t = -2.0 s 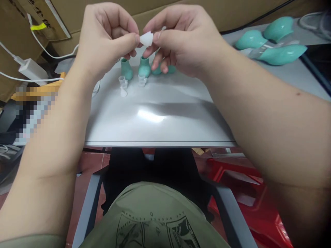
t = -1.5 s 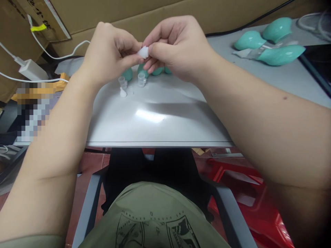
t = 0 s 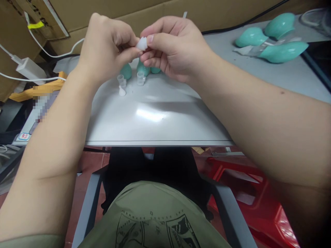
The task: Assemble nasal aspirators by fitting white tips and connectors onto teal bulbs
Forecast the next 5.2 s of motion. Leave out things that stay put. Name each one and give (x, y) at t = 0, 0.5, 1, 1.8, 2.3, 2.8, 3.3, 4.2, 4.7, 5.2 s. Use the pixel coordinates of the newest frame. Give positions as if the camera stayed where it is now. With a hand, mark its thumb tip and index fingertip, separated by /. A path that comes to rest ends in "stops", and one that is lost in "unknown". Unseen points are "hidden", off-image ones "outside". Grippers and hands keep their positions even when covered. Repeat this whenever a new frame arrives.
white cone tip: (142, 44) (140, 42) (142, 37) (143, 47) (139, 42) (139, 84) (140, 90) stops
white cone tip: (160, 27) (160, 27) (160, 27) (160, 27) (160, 27) (160, 27) (160, 27) (168, 33) (179, 18) outside
teal bulb: (155, 69) (155, 69) (155, 69) (155, 69) (155, 69) hidden hidden (158, 63) (162, 58) (146, 46)
clear plastic connector: hidden hidden hidden hidden hidden hidden (158, 45) hidden hidden (155, 32)
left hand: (157, 48)/(139, 58) (150, 51)/(135, 59) (149, 46)/(136, 55) (139, 56)/(137, 56) (138, 54)/(140, 51) (131, 82)/(133, 84) (128, 88)/(127, 89) (146, 80)/(139, 75) (153, 50)/(140, 54) (162, 55)/(159, 56)
right hand: (143, 38)/(143, 35) (147, 33)/(148, 35) (145, 32)/(148, 34) (153, 42)/(145, 42) (157, 44)/(150, 42) (158, 83)/(148, 84) (155, 90)/(149, 85) (163, 50)/(167, 32) (165, 28)/(173, 31) outside/(166, 24)

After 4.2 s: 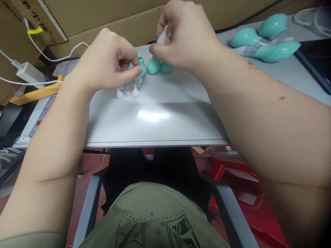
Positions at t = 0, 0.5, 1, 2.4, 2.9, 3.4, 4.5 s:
white cone tip: (162, 37) (172, 22) (173, 7) hidden (173, 9) (157, 36) (161, 87)
teal bulb: (154, 65) (157, 61) (140, 49) (153, 67) (157, 68) stops
clear plastic connector: hidden hidden (150, 36) (175, 12) (158, 38) (140, 50) (135, 52)
left hand: (143, 81)/(136, 77) (148, 53)/(137, 57) (157, 58)/(154, 59) (153, 68)/(162, 61) (157, 63)/(169, 40) (158, 57)/(151, 63) (148, 60)/(149, 49)
right hand: (159, 52)/(161, 35) (160, 32)/(168, 35) outside/(159, 28) outside (150, 13)/(161, 15) (143, 45)/(149, 34) (164, 97)/(161, 90)

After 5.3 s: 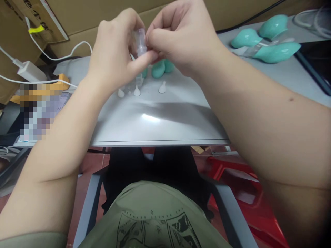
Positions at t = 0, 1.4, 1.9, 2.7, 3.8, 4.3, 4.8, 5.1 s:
clear plastic connector: (141, 43) (142, 52) (141, 50) (140, 50) (142, 53) (150, 52) (162, 65) (157, 65)
left hand: (152, 58)/(145, 42) (155, 56)/(140, 52) (151, 49)/(141, 49) (147, 50)/(140, 49) (149, 71)/(139, 57) (160, 58)/(149, 62) (159, 67)/(157, 73) (160, 63)/(155, 70)
right hand: (153, 47)/(147, 43) (151, 44)/(150, 50) (152, 48)/(153, 43) (147, 46)/(150, 46) (150, 52)/(151, 53) (162, 51)/(156, 53) (161, 63)/(169, 63) (170, 67)/(171, 69)

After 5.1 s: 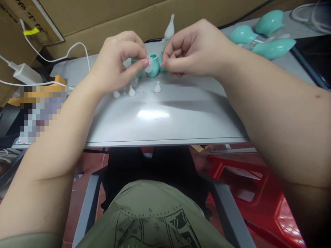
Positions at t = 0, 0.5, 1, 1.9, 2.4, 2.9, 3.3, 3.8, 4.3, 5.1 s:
white cone tip: (157, 87) (157, 87) (157, 87) (147, 66) (149, 65) (150, 58) (147, 56) (148, 56) (148, 52) (153, 54)
clear plastic connector: (148, 65) (153, 78) (152, 78) (149, 78) stops
left hand: (151, 63)/(148, 70) (150, 77)/(151, 79) (157, 87)/(161, 81) (167, 71)/(173, 39) (152, 72)/(153, 64) (152, 68)/(142, 69) (142, 62)/(139, 68) (145, 64)/(137, 66) (138, 64)/(140, 66) (144, 60)/(150, 64)
right hand: (163, 67)/(164, 68) (162, 82)/(160, 82) (170, 68)/(162, 73) (144, 70)/(145, 62) (147, 66)/(153, 61) (146, 58)/(150, 55) (145, 55)/(151, 55) (148, 56)/(152, 50) (148, 55)/(153, 53) (146, 55)/(157, 47)

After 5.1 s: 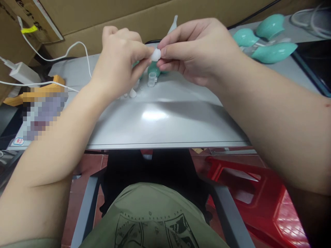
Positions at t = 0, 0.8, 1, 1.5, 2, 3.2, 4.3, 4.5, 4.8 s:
white cone tip: (156, 55) (159, 47) (161, 47) (161, 53) (150, 84) (150, 92) stops
white cone tip: (173, 25) (173, 25) (173, 25) (173, 25) (173, 25) (173, 25) (179, 30) stops
left hand: (146, 61)/(152, 66) (153, 46)/(150, 58) (155, 50)/(150, 58) (157, 52)/(155, 60) (148, 79)/(150, 89) (156, 84)/(147, 90) (148, 95)/(147, 104) (143, 88)/(141, 95) (143, 90)/(141, 95)
right hand: (149, 57)/(160, 49) (156, 48)/(159, 41) (157, 50)/(152, 45) (162, 53)/(161, 49) (169, 83)/(160, 86) (167, 53)/(166, 50) (172, 54)/(176, 51) (172, 55)/(177, 52) (172, 54)/(178, 53)

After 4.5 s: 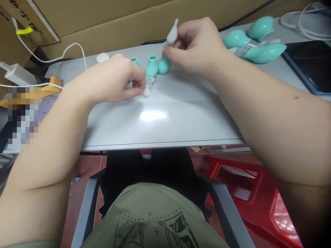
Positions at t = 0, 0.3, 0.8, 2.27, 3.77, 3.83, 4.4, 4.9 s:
teal bulb: (163, 65) (164, 65) (163, 66) hidden (144, 65) (145, 65) (156, 22) (173, 65)
clear plastic connector: (168, 46) (168, 47) (168, 48) hidden (161, 58) (162, 58) outside (208, 1)
left hand: (140, 88)/(138, 95) (140, 90)/(138, 95) (135, 90)/(137, 95) (149, 51)/(155, 38) (155, 73)/(146, 74) (157, 74)/(146, 74) (195, 36)/(170, 41) (186, 58)/(173, 61)
right hand: (167, 55)/(171, 53) (168, 55)/(173, 53) (151, 59)/(174, 55) unknown

